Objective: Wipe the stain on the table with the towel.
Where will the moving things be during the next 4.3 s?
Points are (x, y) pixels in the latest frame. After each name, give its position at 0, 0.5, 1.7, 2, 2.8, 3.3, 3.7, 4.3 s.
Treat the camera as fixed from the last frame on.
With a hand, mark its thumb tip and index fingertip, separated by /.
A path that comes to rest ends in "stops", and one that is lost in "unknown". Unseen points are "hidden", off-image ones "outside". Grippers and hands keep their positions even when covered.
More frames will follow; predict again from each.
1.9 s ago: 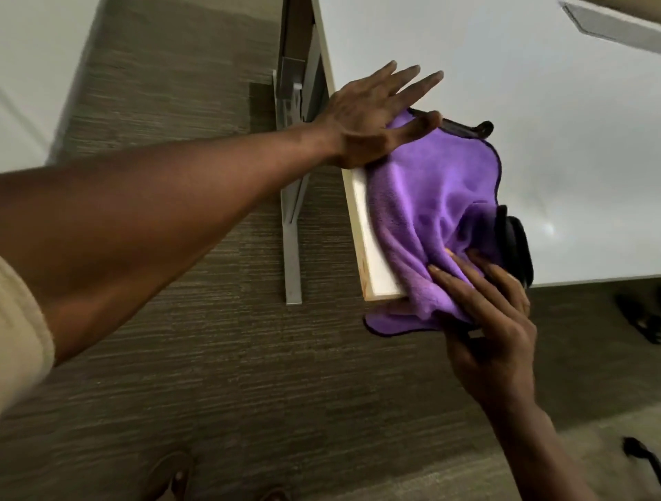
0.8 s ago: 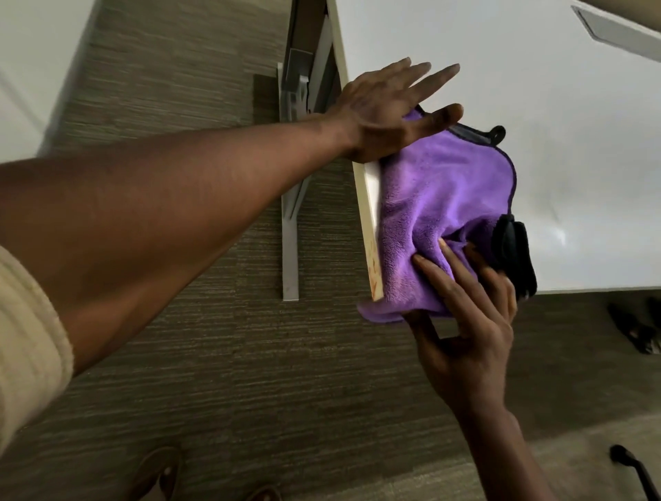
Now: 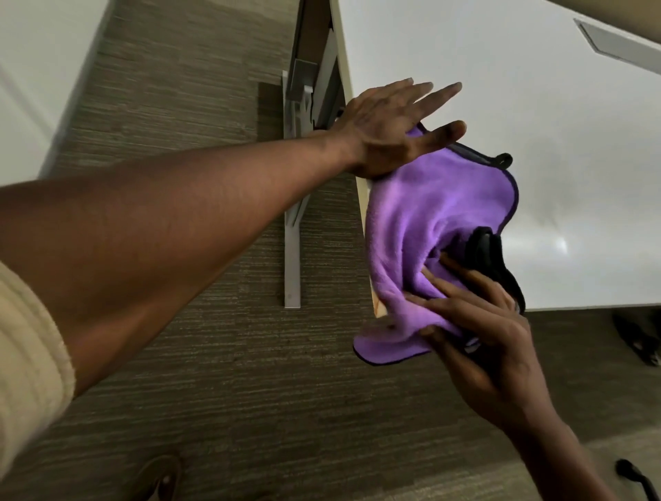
purple towel with black trim: (436, 238) (419, 231) (462, 230) (449, 234) (439, 239) (430, 243) (430, 237) (437, 234)
left hand: (448, 133)/(451, 85) (453, 132)/(453, 85) (449, 125)/(447, 80) (451, 123)/(448, 80) (445, 119)/(445, 79) stops
right hand: (420, 327)/(408, 294) (399, 293)/(393, 255) (455, 288)/(440, 260) (418, 323)/(417, 284) (416, 342)/(419, 310) (389, 334)/(399, 301) (373, 303)/(397, 280) (420, 325)/(427, 287)

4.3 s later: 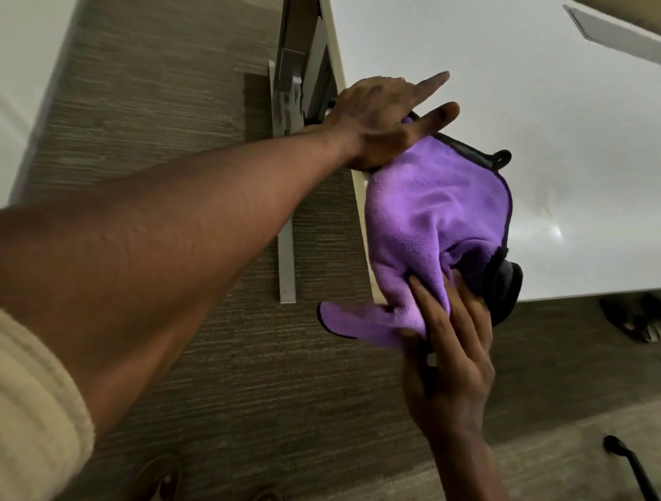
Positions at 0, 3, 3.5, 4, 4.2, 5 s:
purple towel with black trim: (436, 227) (386, 262) (443, 316) (477, 279) (449, 251) (473, 265)
left hand: (441, 105)/(437, 68) (452, 120)/(445, 82) (447, 118)/(437, 80) (445, 118)/(440, 78) (448, 119)/(440, 80) (455, 126)/(449, 85)
right hand: (420, 319)/(427, 281) (351, 293)/(357, 287) (547, 253)/(543, 289) (447, 309)/(439, 281) (364, 317)/(360, 268) (410, 306)/(397, 263)

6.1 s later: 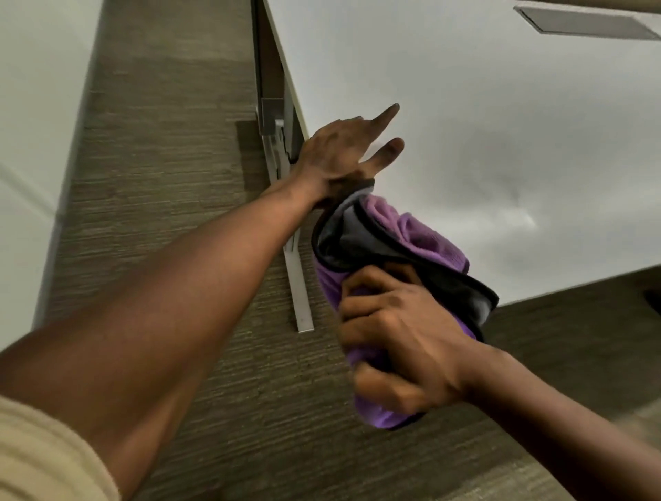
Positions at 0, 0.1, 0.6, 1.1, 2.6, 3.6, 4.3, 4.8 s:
purple towel with black trim: (398, 284) (398, 292) (446, 276) (412, 266) (383, 294) (436, 304) (413, 301) (387, 298)
left hand: (396, 141)/(393, 101) (396, 141)/(392, 103) (396, 144)/(392, 104) (396, 145)/(392, 106) (399, 148)/(394, 114) stops
right hand: (354, 369)/(367, 359) (379, 354)/(383, 355) (382, 323)/(371, 313) (349, 331)/(342, 292) (342, 364)/(360, 356) (505, 330)/(492, 323) unknown

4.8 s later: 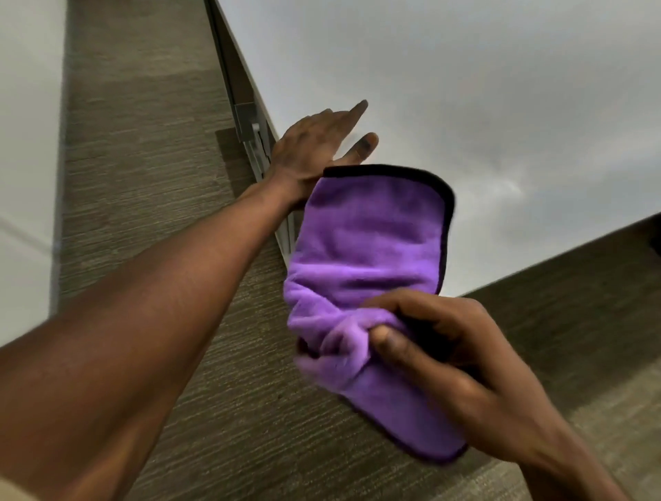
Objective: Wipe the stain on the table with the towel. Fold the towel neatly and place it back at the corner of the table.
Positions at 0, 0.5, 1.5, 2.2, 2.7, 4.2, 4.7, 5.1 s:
purple towel with black trim: (370, 294) (373, 254) (435, 249) (370, 302) (379, 310) (452, 167) (464, 180) (472, 174)
left hand: (368, 137)/(360, 104) (370, 138)/(361, 103) (368, 141)/(361, 105) (375, 142)/(361, 108) (372, 143)/(360, 111) (375, 148)/(365, 118) (409, 133)/(382, 99) (473, 91)/(461, 79)
right hand: (377, 317)/(357, 306) (336, 335)/(328, 294) (441, 276)/(439, 242) (329, 369)/(353, 344) (337, 349)/(365, 333) (427, 134)/(429, 169) (454, 162)/(440, 165) (503, 179)/(480, 164)

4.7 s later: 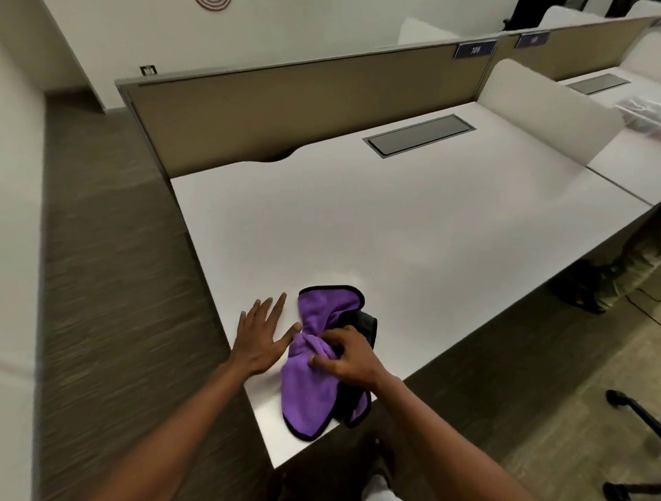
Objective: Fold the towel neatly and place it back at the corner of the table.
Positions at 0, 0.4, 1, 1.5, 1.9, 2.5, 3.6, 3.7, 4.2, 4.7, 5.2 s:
purple towel with black trim: (325, 359) (327, 358) (337, 362) (326, 358) (313, 330) (334, 273) (323, 296) (321, 297) (332, 262) (339, 225) (333, 233)
left hand: (297, 325)/(284, 295) (316, 322)/(315, 306) (321, 333)/(328, 318) (301, 308)/(310, 307) (236, 296)/(248, 284) (219, 272)/(223, 271) (299, 233)/(299, 210) (297, 237)/(299, 209) (297, 246)/(281, 204) (273, 182)/(252, 171) (282, 175)/(262, 154)
right hand: (315, 356)/(315, 345) (352, 350)/(340, 340) (320, 320)/(317, 307) (330, 319)/(321, 309) (360, 249)/(361, 252) (389, 153)/(388, 159) (311, 228)/(307, 202) (308, 235)/(306, 203) (339, 179)/(329, 160) (389, 126)/(393, 90) (393, 146)/(388, 125)

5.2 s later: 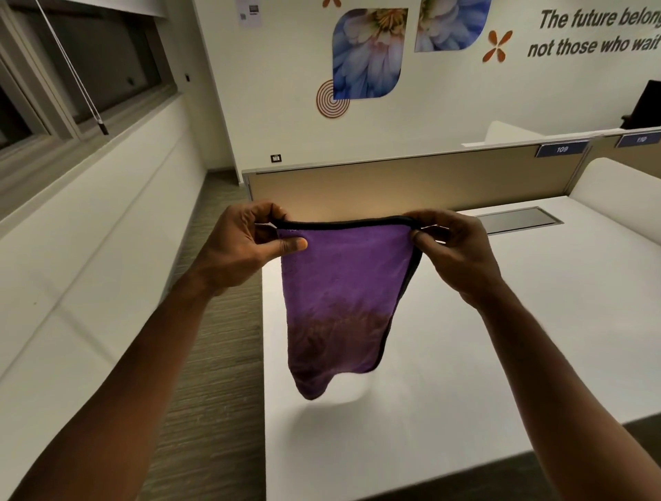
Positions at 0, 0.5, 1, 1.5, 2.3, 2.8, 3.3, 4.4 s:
purple towel with black trim: (343, 297) (342, 325) (337, 306) (363, 373) (350, 377) (351, 388) (354, 394) (314, 354)
left hand: (304, 248)/(295, 232) (302, 266)/(306, 245) (302, 296)/(304, 278) (306, 310)/(307, 304) (316, 372)/(322, 361) (340, 425)/(333, 416) (328, 369)/(323, 349) (302, 324)/(304, 313)
right hand: (412, 235)/(403, 219) (397, 255)/(384, 247) (401, 269)/(391, 260) (412, 288)/(398, 292) (395, 350)/(386, 345) (394, 395)/(395, 399) (366, 357)/(378, 349) (337, 340)/(342, 332)

